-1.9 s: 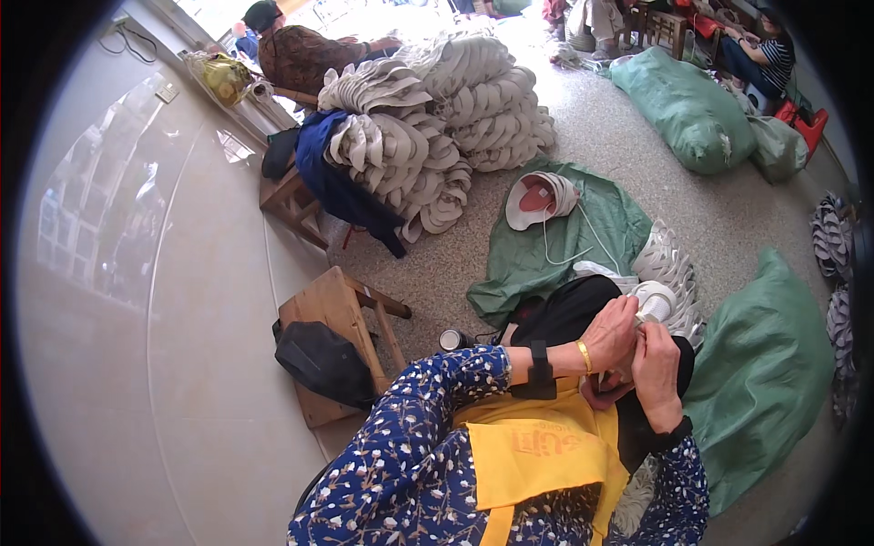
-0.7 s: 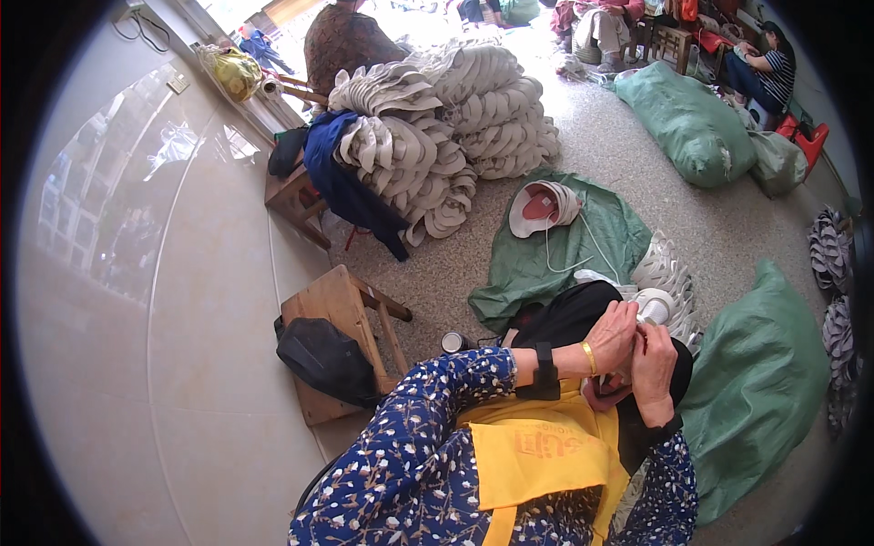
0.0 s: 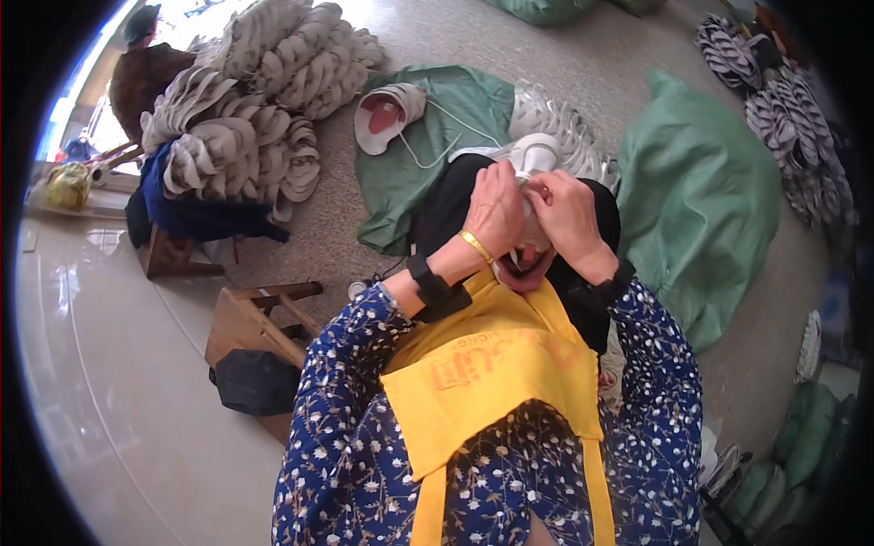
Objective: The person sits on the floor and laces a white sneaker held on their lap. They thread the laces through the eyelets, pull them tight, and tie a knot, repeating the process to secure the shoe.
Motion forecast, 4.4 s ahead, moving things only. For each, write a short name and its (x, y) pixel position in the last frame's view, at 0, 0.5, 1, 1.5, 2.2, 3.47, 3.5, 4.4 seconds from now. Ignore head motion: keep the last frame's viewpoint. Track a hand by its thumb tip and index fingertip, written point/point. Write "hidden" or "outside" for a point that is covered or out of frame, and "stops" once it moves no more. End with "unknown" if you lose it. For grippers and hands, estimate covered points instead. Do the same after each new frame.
white shoelace: (523, 184) (526, 184) (535, 179) (538, 180) (589, 223) (577, 188) stops
left hand: (516, 197)/(511, 179) (517, 199)/(516, 180) (528, 193)/(528, 182) (530, 194)/(526, 173) (555, 213)/(559, 196) (572, 195)/(570, 199) (571, 194)/(568, 199) (569, 201)/(562, 204)
right hand: (533, 193)/(535, 187) (536, 193)/(537, 187) (535, 189)/(539, 184) (545, 197)/(549, 191) (622, 253)/(631, 259) (592, 151)/(578, 162) (593, 150)/(578, 162) (593, 166)/(578, 168)

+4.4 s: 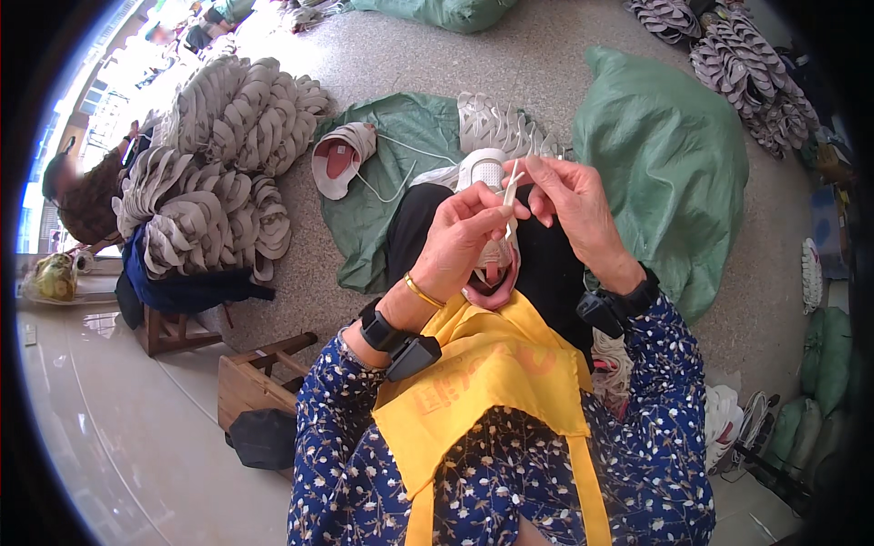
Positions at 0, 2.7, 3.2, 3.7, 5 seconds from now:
white shoelace: (511, 194) (584, 122) (570, 224) (471, 257) (484, 204)
left hand: (507, 207)/(500, 213) (488, 187)/(480, 179) (476, 232)/(461, 228) (380, 261)/(367, 263) (465, 189)/(458, 188)

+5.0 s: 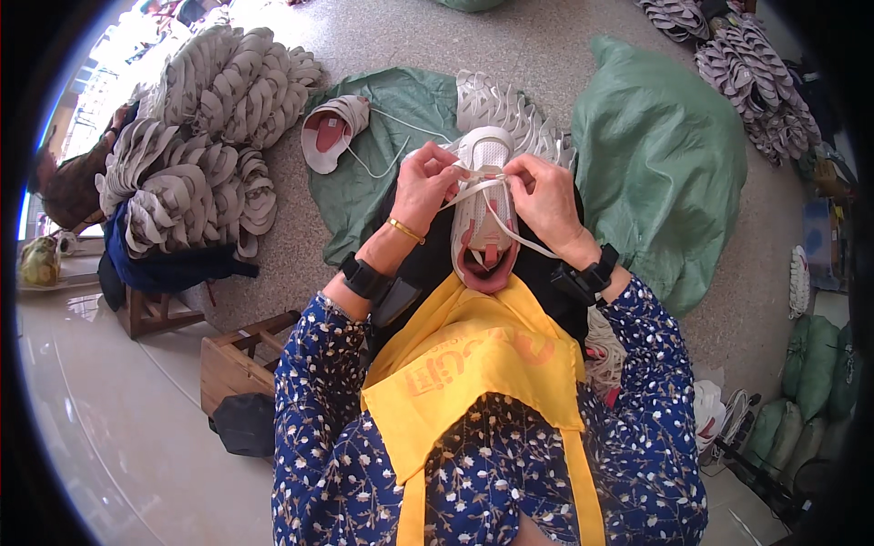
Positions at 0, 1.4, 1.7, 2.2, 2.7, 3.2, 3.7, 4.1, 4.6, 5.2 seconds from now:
left hand: (464, 167)/(457, 165) (473, 160)/(470, 179) (474, 165)/(470, 179) (476, 181)/(467, 179) (473, 175)/(466, 174) (475, 183)/(471, 176) (479, 197)/(467, 190) (431, 217)/(421, 207) (440, 196)/(431, 190) (454, 157)/(445, 152)
right hand: (514, 176)/(512, 171) (511, 164)/(510, 168) (503, 169)/(505, 169) (518, 161)/(516, 162) (515, 214)/(524, 212) (560, 212)/(569, 211) (519, 214)/(538, 203) (514, 208)/(522, 201) (498, 204)/(512, 201) (487, 190)/(492, 187)

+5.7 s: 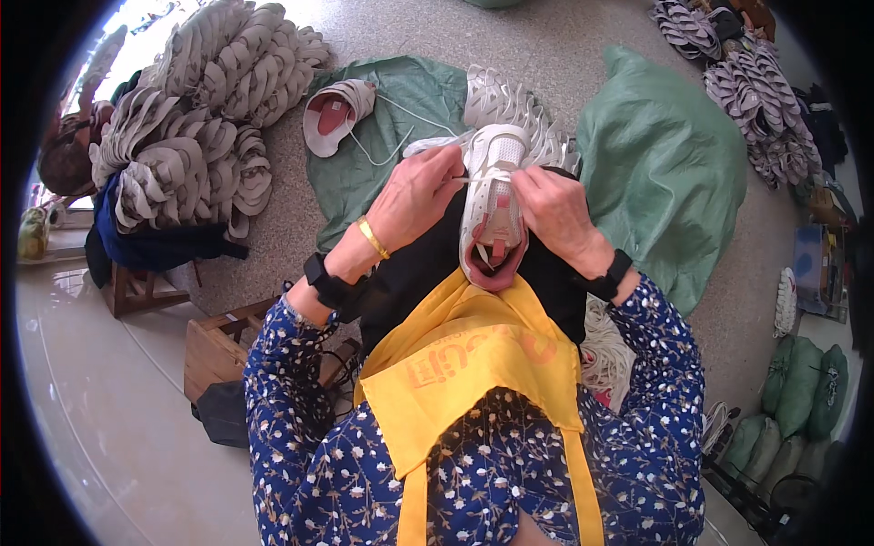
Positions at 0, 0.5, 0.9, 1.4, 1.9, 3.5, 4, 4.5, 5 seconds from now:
left hand: (459, 179)/(451, 172) (432, 192)/(427, 187) (369, 202)/(363, 200) (248, 203)/(242, 205) (204, 218)/(202, 218) (450, 220)/(442, 218) (460, 182)/(452, 183) (458, 185)/(452, 187) (466, 175)/(459, 176)
right hand: (520, 194)/(519, 183) (541, 202)/(543, 199) (627, 223)/(627, 219) (678, 268)/(677, 264) (693, 278)/(691, 274) (543, 227)/(540, 215) (530, 187)/(525, 169) (526, 188)/(524, 179) (518, 190)/(519, 183)

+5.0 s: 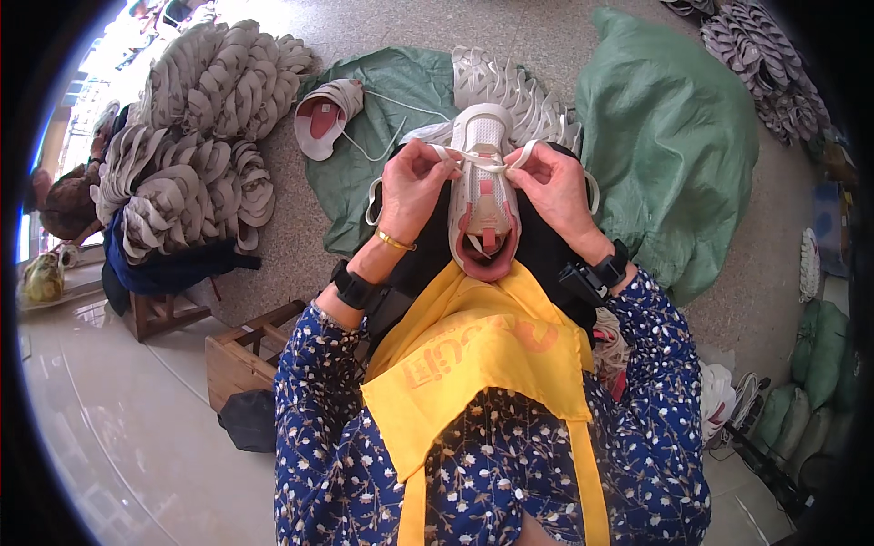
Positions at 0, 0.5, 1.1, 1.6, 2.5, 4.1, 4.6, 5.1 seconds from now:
left hand: (450, 161)/(444, 164) (455, 167)/(446, 167) (463, 171)/(453, 171) (467, 168)/(450, 161) (492, 177)/(472, 160) (472, 171)/(461, 160) stops
right hand: (509, 170)/(509, 162) (510, 171)/(510, 162) (512, 170)/(512, 163) (515, 165)/(528, 160) (521, 171)/(518, 153) (481, 169)/(481, 163) stops

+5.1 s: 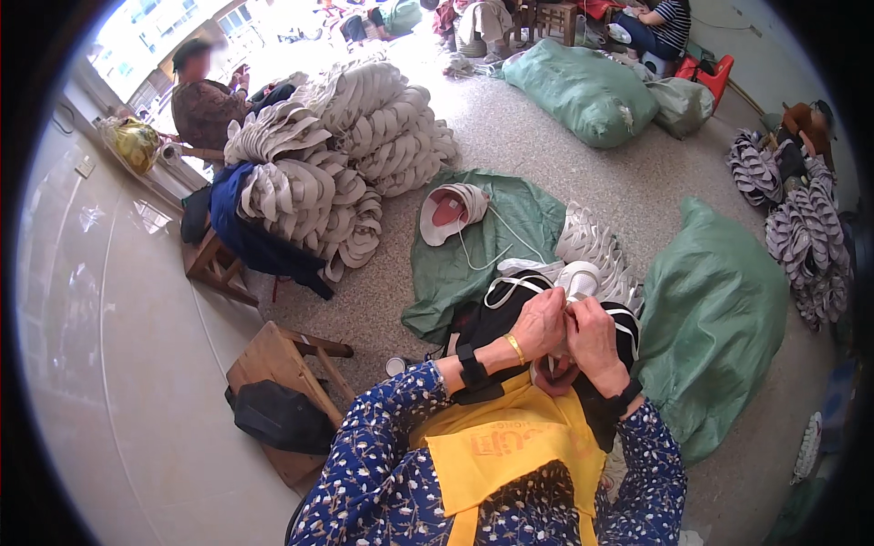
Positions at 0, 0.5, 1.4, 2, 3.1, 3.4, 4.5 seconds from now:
white shoelace: (568, 304) (566, 311) (565, 298) (569, 303) (569, 319) (572, 321) (581, 332)
left hand: (560, 312)/(560, 303) (554, 311)/(559, 297) (557, 318)/(546, 312) (574, 311)/(581, 297) (494, 284)/(479, 276) (549, 305)/(541, 299) (568, 332)/(560, 312)
right hand: (568, 315)/(571, 312) (581, 329)/(582, 329) (589, 281)/(585, 284) (597, 295)/(589, 295) (645, 364)/(643, 361) (603, 338)/(599, 335) (647, 407)/(647, 413)

